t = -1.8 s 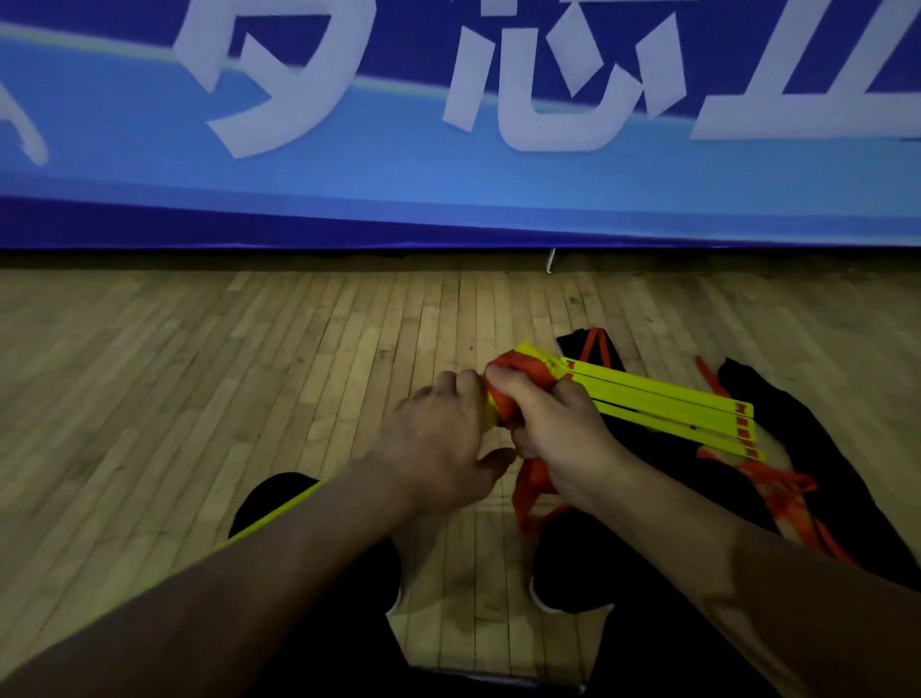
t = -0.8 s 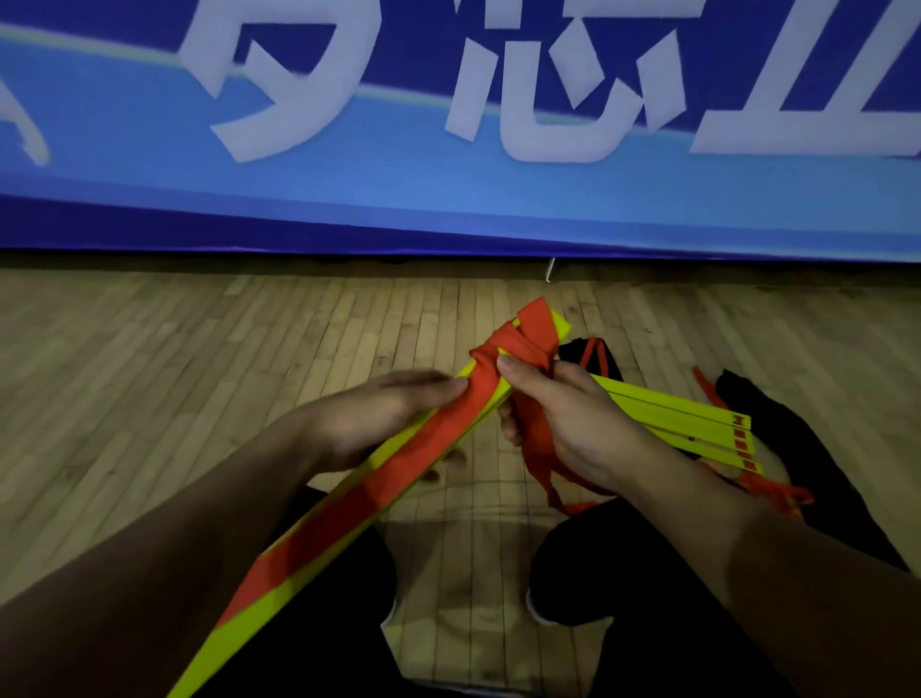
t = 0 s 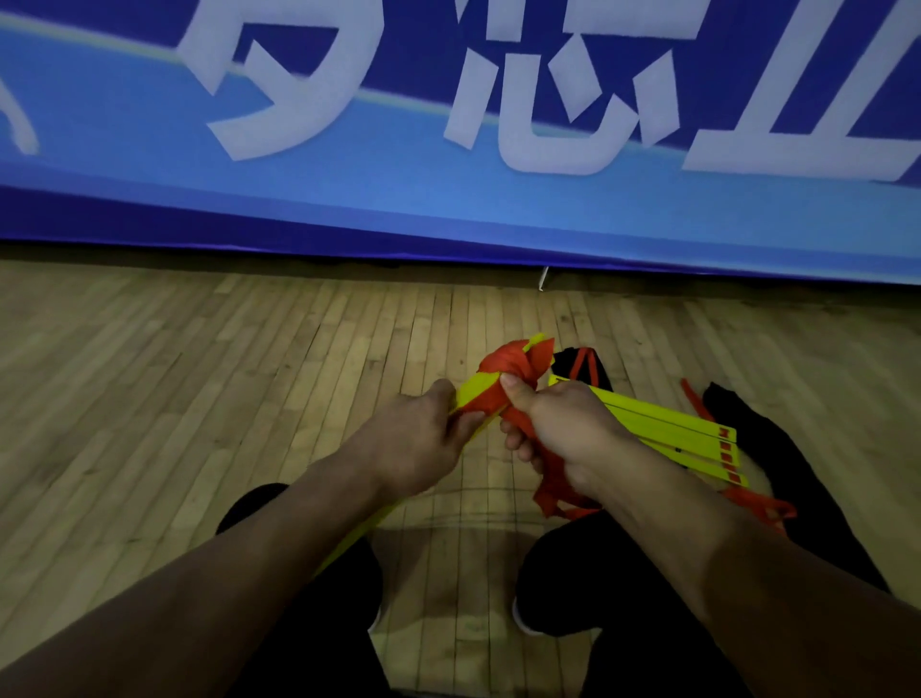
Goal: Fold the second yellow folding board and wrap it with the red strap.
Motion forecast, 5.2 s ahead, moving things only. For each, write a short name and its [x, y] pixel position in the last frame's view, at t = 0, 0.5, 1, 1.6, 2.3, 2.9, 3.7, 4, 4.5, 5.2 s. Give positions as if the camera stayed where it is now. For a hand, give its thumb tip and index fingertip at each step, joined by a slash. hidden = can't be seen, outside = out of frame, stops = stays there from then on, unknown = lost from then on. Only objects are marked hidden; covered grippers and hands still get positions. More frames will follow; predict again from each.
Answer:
yellow folding board: [460, 406] [475, 400] [478, 380] [412, 471] [478, 388] [420, 467] [416, 472] [413, 448] [410, 474] [473, 381]
red strap: [527, 425] [547, 436] [528, 430] [528, 426] [525, 428] [543, 423] [531, 422] [529, 413] [529, 419] [527, 412]
left hand: [483, 406]/[459, 407] [521, 429]/[492, 362] [471, 412]/[470, 355] [489, 398]/[482, 414] [468, 406]/[455, 380] [498, 407]/[490, 409] [511, 412]/[479, 357] [486, 396]/[483, 401] [491, 390]/[464, 355] [463, 420]/[448, 334]
right hand: [501, 372]/[500, 425] [496, 344]/[492, 387] [488, 334]/[481, 391] [489, 366]/[478, 400] [502, 376]/[486, 399] [499, 349]/[496, 396] [484, 351]/[480, 378] [488, 336]/[479, 381] [485, 345]/[480, 378] [509, 325]/[483, 373]

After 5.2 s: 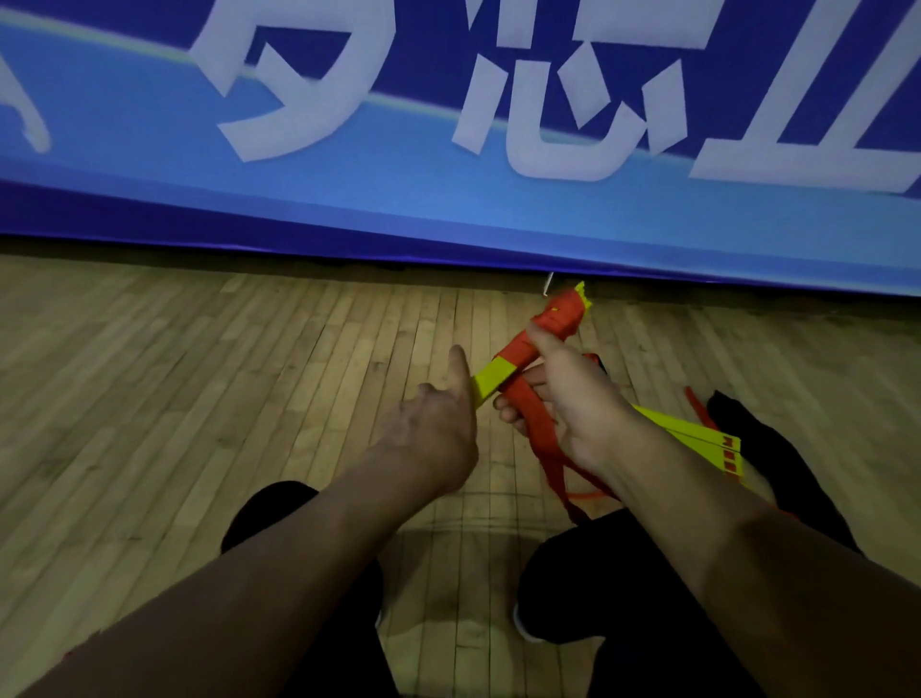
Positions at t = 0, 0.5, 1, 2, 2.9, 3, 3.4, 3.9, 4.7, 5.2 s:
yellow folding board: [482, 386] [433, 447] [493, 406] [437, 436] [464, 397] [473, 376] [446, 429] [476, 393] [459, 384] [446, 435]
red strap: [535, 417] [543, 417] [539, 432] [532, 426] [529, 432] [519, 424] [526, 432] [536, 436] [519, 425] [521, 438]
left hand: [471, 424]/[457, 338] [491, 406]/[492, 414] [524, 431]/[503, 351] [481, 430]/[487, 412] [491, 403]/[477, 404] [478, 396]/[459, 370] [503, 414]/[478, 392] [477, 428]/[464, 377] [479, 397]/[448, 387] [481, 410]/[485, 432]
right hand: [519, 330]/[492, 378] [511, 350]/[502, 387] [495, 359]/[489, 377] [502, 359]/[482, 389] [497, 363]/[486, 408] [496, 352]/[484, 396] [495, 364]/[479, 384] [492, 353]/[493, 390] [496, 343]/[480, 401] [495, 364]/[478, 398]

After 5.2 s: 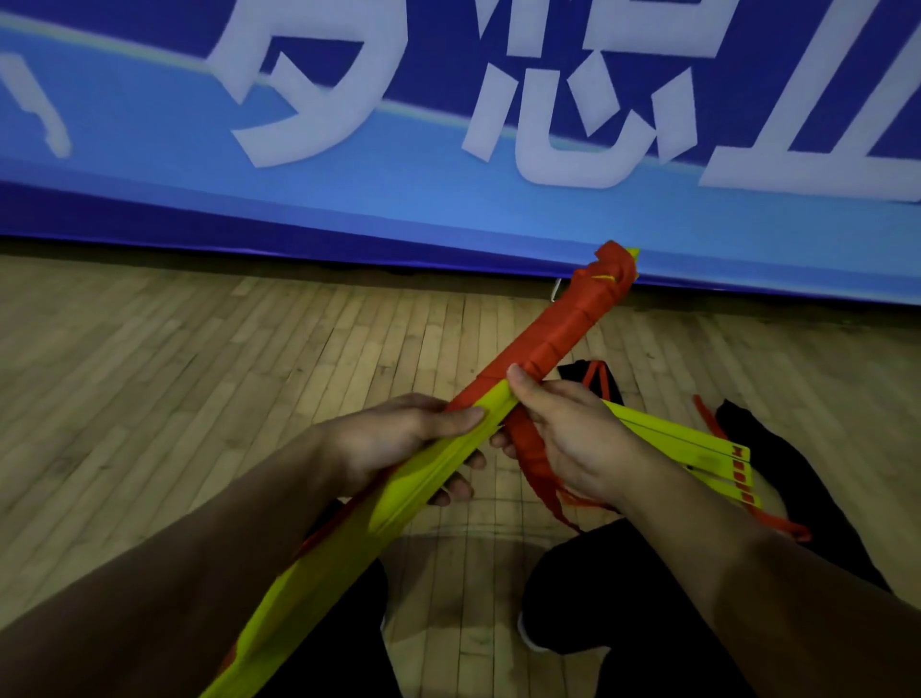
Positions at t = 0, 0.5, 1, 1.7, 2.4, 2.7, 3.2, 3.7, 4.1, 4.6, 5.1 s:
yellow folding board: [453, 439] [496, 401] [475, 392] [475, 397] [476, 406] [484, 385] [472, 403] [476, 421] [466, 391] [471, 416] [490, 420]
red strap: [528, 443] [536, 446] [523, 436] [521, 441] [524, 447] [519, 440] [532, 437] [532, 452] [514, 443] [513, 457] [515, 463]
left hand: [489, 415]/[492, 436] [508, 434]/[490, 390] [486, 421]/[443, 393] [489, 397]/[461, 404] [483, 435]/[477, 405] [467, 416]/[464, 372] [490, 418]/[487, 425] [497, 409]/[485, 370] [458, 421]/[457, 368] [471, 443]/[476, 405] [492, 426]/[468, 440]
right hand: [503, 369]/[485, 403] [499, 371]/[487, 408] [502, 363]/[487, 411] [498, 362]/[481, 414] [485, 365]/[484, 405] [491, 353]/[485, 388] [501, 359]/[486, 398] [497, 387]/[487, 404] [496, 363]/[475, 413] [485, 386]/[470, 422] [484, 394]/[472, 426]

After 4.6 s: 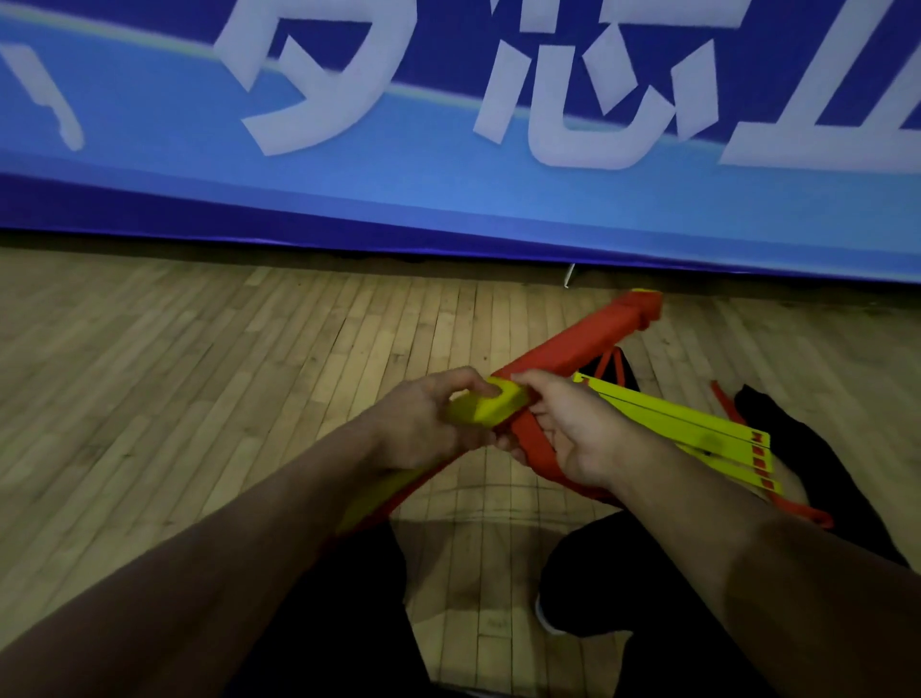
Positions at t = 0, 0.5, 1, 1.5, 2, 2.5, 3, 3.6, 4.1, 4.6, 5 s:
yellow folding board: [492, 403] [512, 406] [489, 413] [482, 410] [484, 403] [486, 401] [503, 421] [499, 358] [461, 402] [483, 414] [471, 425]
red strap: [535, 443] [537, 449] [531, 452] [516, 453] [521, 443] [530, 441] [544, 455] [539, 387] [493, 386] [496, 407] [502, 399]
left hand: [494, 429]/[497, 391] [515, 413]/[489, 427] [490, 440]/[476, 382] [461, 428]/[451, 409] [502, 426]/[490, 437] [487, 435]/[480, 402] [470, 406]/[487, 381] [496, 386]/[503, 320] [491, 437]/[466, 387] [487, 471]/[476, 380] [501, 454]/[495, 403]
right hand: [505, 372]/[490, 408] [506, 380]/[493, 412] [490, 373]/[484, 416] [489, 403]/[484, 425] [492, 372]/[478, 397] [487, 363]/[486, 404] [505, 388]/[503, 417] [547, 367]/[514, 387] [498, 376]/[506, 415] [494, 381]/[496, 412] [512, 385]/[521, 418]

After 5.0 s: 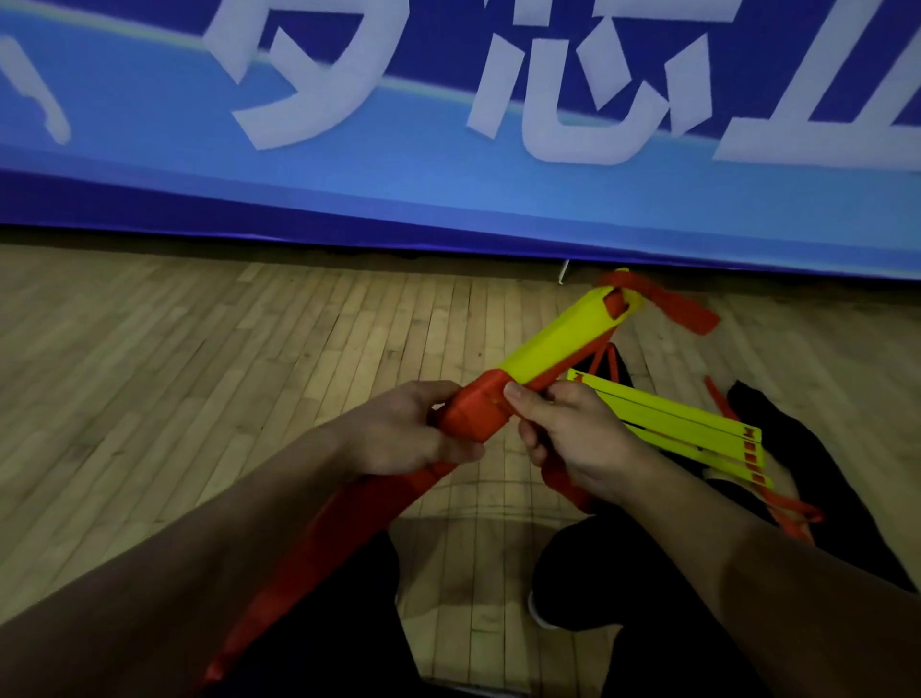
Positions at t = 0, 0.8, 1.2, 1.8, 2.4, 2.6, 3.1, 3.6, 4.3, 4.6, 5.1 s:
yellow folding board: [460, 420] [469, 411] [464, 426] [464, 431] [467, 428] [482, 416] [460, 428] [451, 448] [483, 412] [473, 391] [449, 390]
red strap: [492, 394] [498, 390] [504, 391] [508, 396] [515, 395] [504, 392] [504, 391] [514, 388] [507, 381] [514, 369] [505, 347]
left hand: [490, 449]/[485, 398] [470, 440]/[484, 349] [499, 450]/[493, 398] [475, 461]/[486, 389] [482, 466]/[495, 386] [477, 451]/[495, 343] [491, 474]/[482, 388] [496, 451]/[509, 395] [488, 458]/[491, 352] [464, 423]/[466, 335] [474, 417]/[480, 320]
right hand: [502, 380]/[511, 413] [496, 381]/[504, 412] [514, 385]/[521, 418] [516, 390]/[523, 416] [526, 394]/[528, 415] [514, 377]/[519, 408] [512, 392]/[519, 410] [525, 394]/[527, 405] [515, 368]/[516, 397] [514, 375]/[544, 363] [518, 346]/[514, 377]

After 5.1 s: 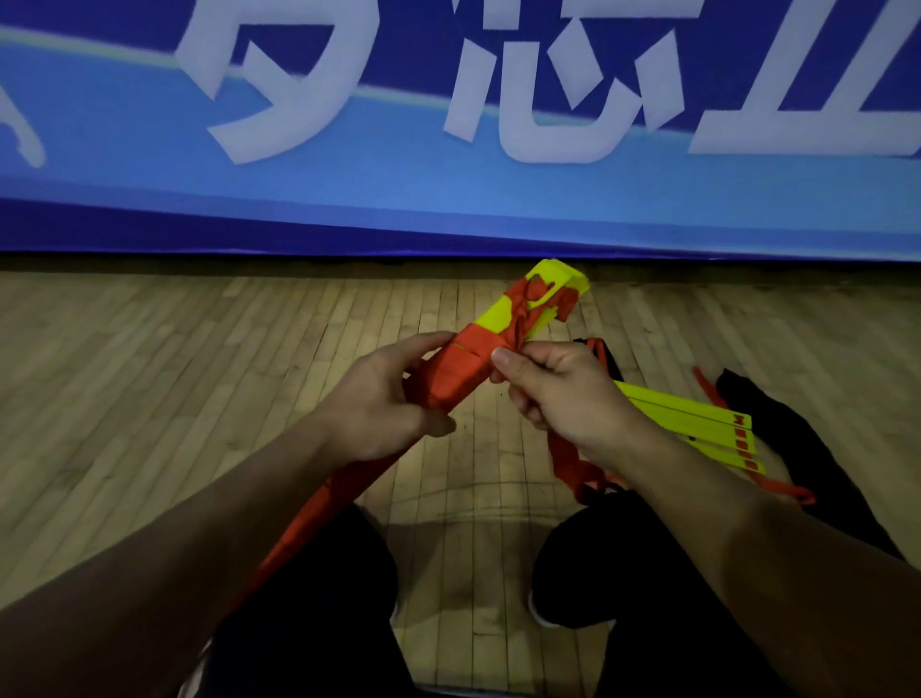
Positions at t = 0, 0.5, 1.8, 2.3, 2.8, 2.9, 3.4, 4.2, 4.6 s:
yellow folding board: [429, 396] [422, 441] [434, 447] [440, 425] [426, 423] [415, 431] [418, 438] [437, 408] [423, 427]
red strap: [482, 350] [500, 361] [499, 376] [507, 365] [505, 352] [501, 348] [510, 357] [502, 342] [524, 336]
left hand: [455, 422]/[456, 325] [469, 420]/[478, 366] [486, 457]/[486, 368] [471, 444]/[480, 369] [451, 445]/[489, 360] [466, 445]/[488, 372] [470, 436]/[499, 371] [476, 437]/[468, 334] [466, 440]/[503, 331]
right hand: [495, 349]/[492, 379] [509, 348]/[509, 381] [504, 364]/[528, 392] [518, 358]/[523, 375] [521, 362]/[509, 351] [515, 353]/[506, 350] [528, 357]/[531, 366] [512, 328]/[522, 362] [533, 350]/[524, 343]

